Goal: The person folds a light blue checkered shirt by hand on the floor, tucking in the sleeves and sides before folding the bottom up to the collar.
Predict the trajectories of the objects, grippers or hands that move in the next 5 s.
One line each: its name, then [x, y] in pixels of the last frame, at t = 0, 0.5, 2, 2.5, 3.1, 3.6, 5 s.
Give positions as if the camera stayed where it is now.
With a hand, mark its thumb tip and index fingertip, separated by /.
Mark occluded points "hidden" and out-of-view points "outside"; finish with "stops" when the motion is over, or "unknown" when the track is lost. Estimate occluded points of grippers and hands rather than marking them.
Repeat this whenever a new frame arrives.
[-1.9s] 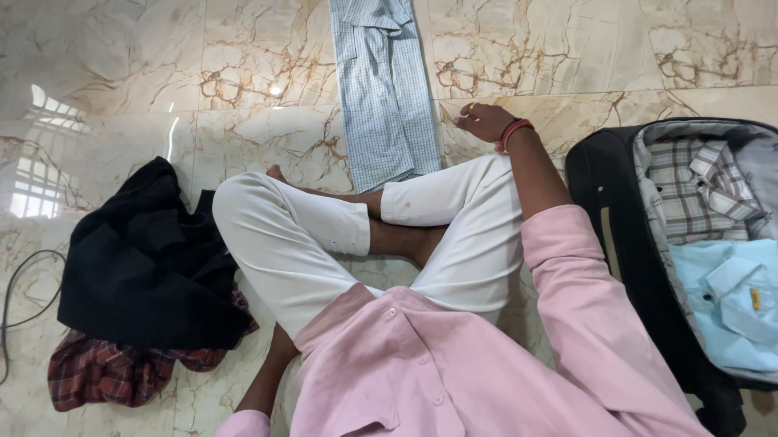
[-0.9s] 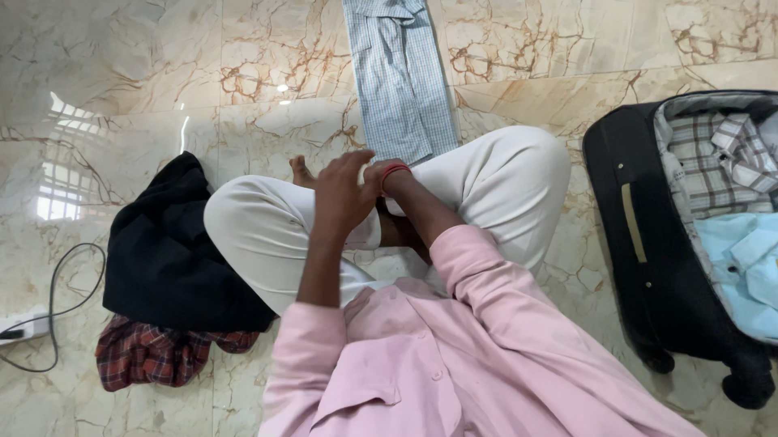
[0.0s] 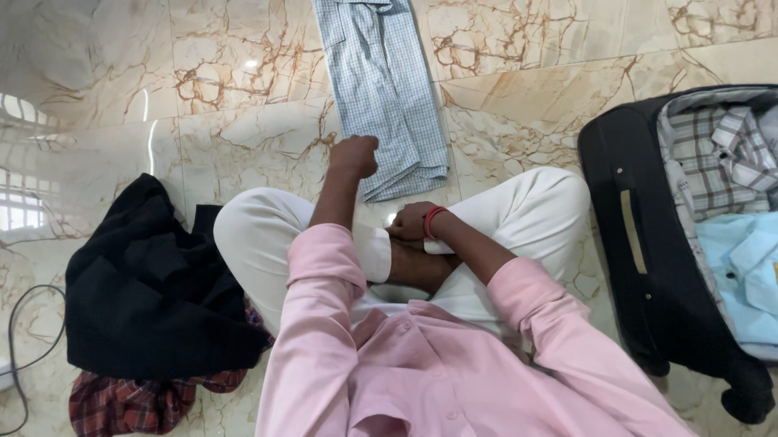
left hand: [364, 160]/[372, 151] [362, 183]/[372, 168] [368, 157]/[359, 154] [368, 177]/[358, 179] [352, 163]/[345, 165] [353, 162]/[348, 164] [371, 160]/[347, 132]
right hand: [387, 232]/[398, 234] [454, 156]/[430, 144] [434, 125]/[436, 119] [436, 160]/[441, 160] [435, 155]/[434, 149] [427, 146]/[434, 151] [408, 152]/[413, 123]

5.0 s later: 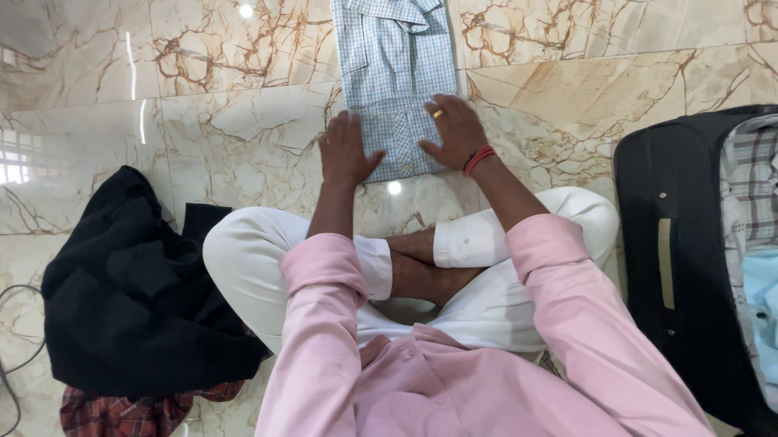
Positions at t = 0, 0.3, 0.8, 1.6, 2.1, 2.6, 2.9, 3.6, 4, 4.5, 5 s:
light blue checkered shirt: [396, 83] [395, 84] [394, 86] [394, 87] [397, 84] [394, 84] [393, 77] [396, 76] [403, 68] stops
left hand: [377, 151]/[350, 115] [363, 136]/[333, 125] [351, 126]/[343, 124] [344, 122]/[327, 110] [401, 157]/[376, 121] [341, 140]/[351, 128] [341, 140]/[345, 139] [342, 141]/[348, 138] [348, 133]/[349, 132] [359, 128]/[354, 126] [367, 134]/[364, 129]
right hand: [422, 144]/[430, 108] [412, 145]/[431, 104] [421, 135]/[441, 99] [418, 142]/[436, 106] [405, 156]/[413, 119] [452, 122]/[437, 104] [462, 127]/[448, 120] [462, 121]/[453, 119] [465, 122]/[464, 121] [459, 131]/[466, 131] [462, 139]/[467, 140]

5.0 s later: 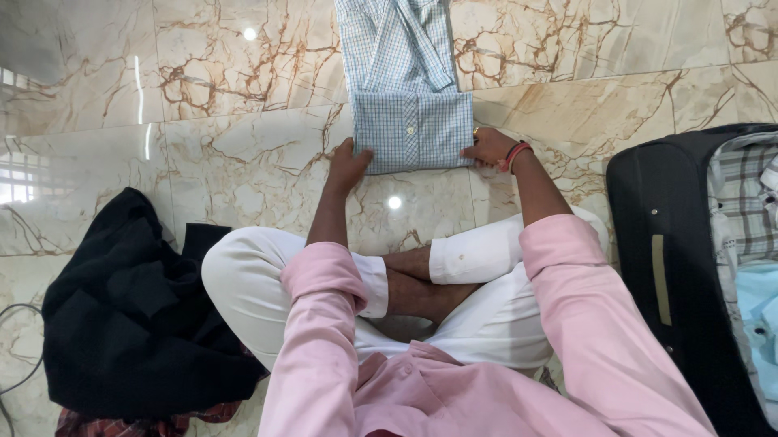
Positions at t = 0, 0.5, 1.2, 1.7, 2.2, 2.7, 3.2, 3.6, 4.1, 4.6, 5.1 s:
light blue checkered shirt: [406, 85] [406, 86] [404, 84] [404, 90] [402, 84] [400, 88] [398, 99] [397, 111] [398, 114] [399, 103] [394, 106]
left hand: [368, 150]/[366, 145] [365, 147]/[367, 142] [362, 148]/[359, 150] [359, 153]/[349, 152] [416, 160]/[402, 117] [414, 168]/[401, 125] [428, 198]/[412, 171] outside outside [432, 201]/[447, 212] [437, 203]/[450, 216]
right hand: [462, 153]/[467, 153] [461, 149]/[467, 149] [465, 145]/[472, 148] [467, 149]/[478, 147] [413, 144]/[420, 107] [407, 156]/[414, 114] [404, 166]/[408, 125] [397, 179]/[406, 135] [394, 203]/[394, 163] [397, 187]/[394, 162] [396, 195]/[394, 165]

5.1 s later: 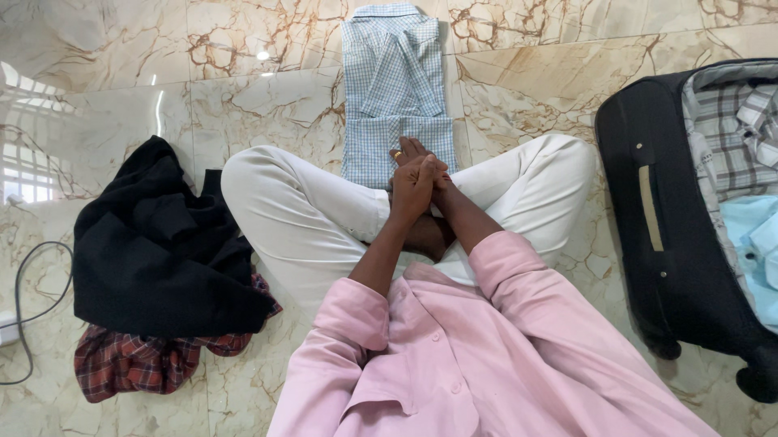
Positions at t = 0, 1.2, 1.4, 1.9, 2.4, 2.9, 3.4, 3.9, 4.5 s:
light blue checkered shirt: [395, 96] [403, 79] [406, 80] [405, 78] [403, 76] [403, 74] [414, 74] [416, 100] [416, 107]
left hand: [430, 158]/[443, 172] [418, 161]/[429, 159] [420, 162]/[433, 160] [425, 166]/[435, 164] [425, 167]/[435, 163] [424, 157]/[434, 151] [417, 96]/[412, 99] [416, 113]/[424, 137] [359, 106]/[384, 115]
right hand: [396, 177]/[394, 151] [408, 171]/[402, 139] [409, 169]/[402, 138] [409, 156]/[400, 136] [410, 153]/[405, 134] [412, 154]/[410, 142] [442, 135]/[427, 129] [451, 114]/[436, 113] [421, 76]/[411, 69]

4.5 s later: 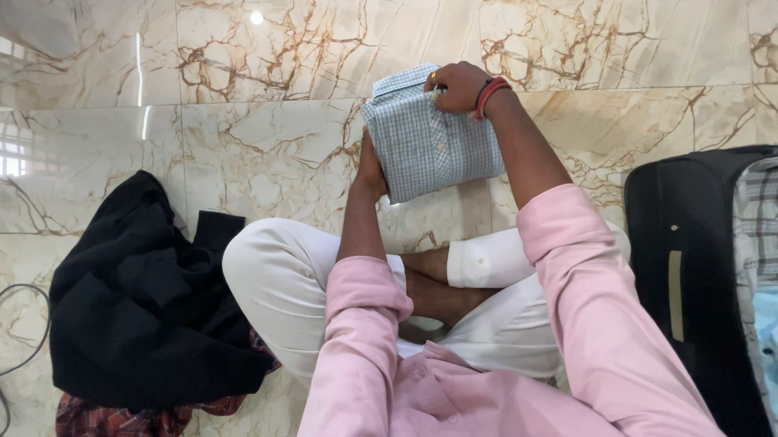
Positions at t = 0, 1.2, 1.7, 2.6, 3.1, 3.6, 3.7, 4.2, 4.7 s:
light blue checkered shirt: [432, 134] [410, 129] [414, 124] [415, 148] stops
left hand: [365, 128]/[392, 132] [380, 150]/[369, 158] [418, 150]/[395, 122] [421, 179]/[396, 151] outside outside outside outside outside
right hand: [441, 104]/[429, 91] [427, 137]/[439, 106] [421, 144]/[426, 113] [419, 170]/[424, 133] [405, 186]/[408, 144] [399, 193]/[400, 154] stops

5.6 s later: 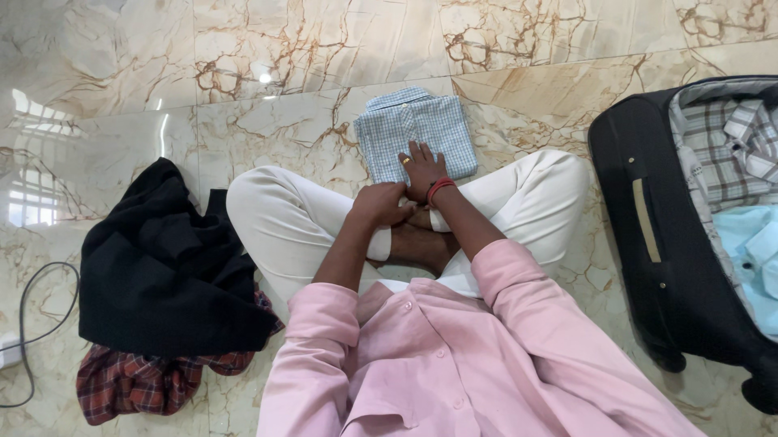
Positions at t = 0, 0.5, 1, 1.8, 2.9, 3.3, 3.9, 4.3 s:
light blue checkered shirt: [415, 138] [414, 135] [417, 130] [386, 122] [402, 107] [409, 136] [404, 131] [403, 123]
left hand: [411, 210]/[402, 197] [410, 210]/[403, 193] [411, 210]/[404, 189] [326, 132]/[313, 126] [314, 94]/[333, 82] [376, 127]/[354, 121] [368, 130]/[352, 128] [361, 127]/[357, 137]
right hand: [403, 191]/[401, 154] [413, 191]/[400, 153] [416, 173]/[403, 144] [398, 130]/[389, 117] [450, 148]/[443, 136] [449, 134]/[477, 123] [446, 122]/[458, 117] [448, 109]/[452, 111]

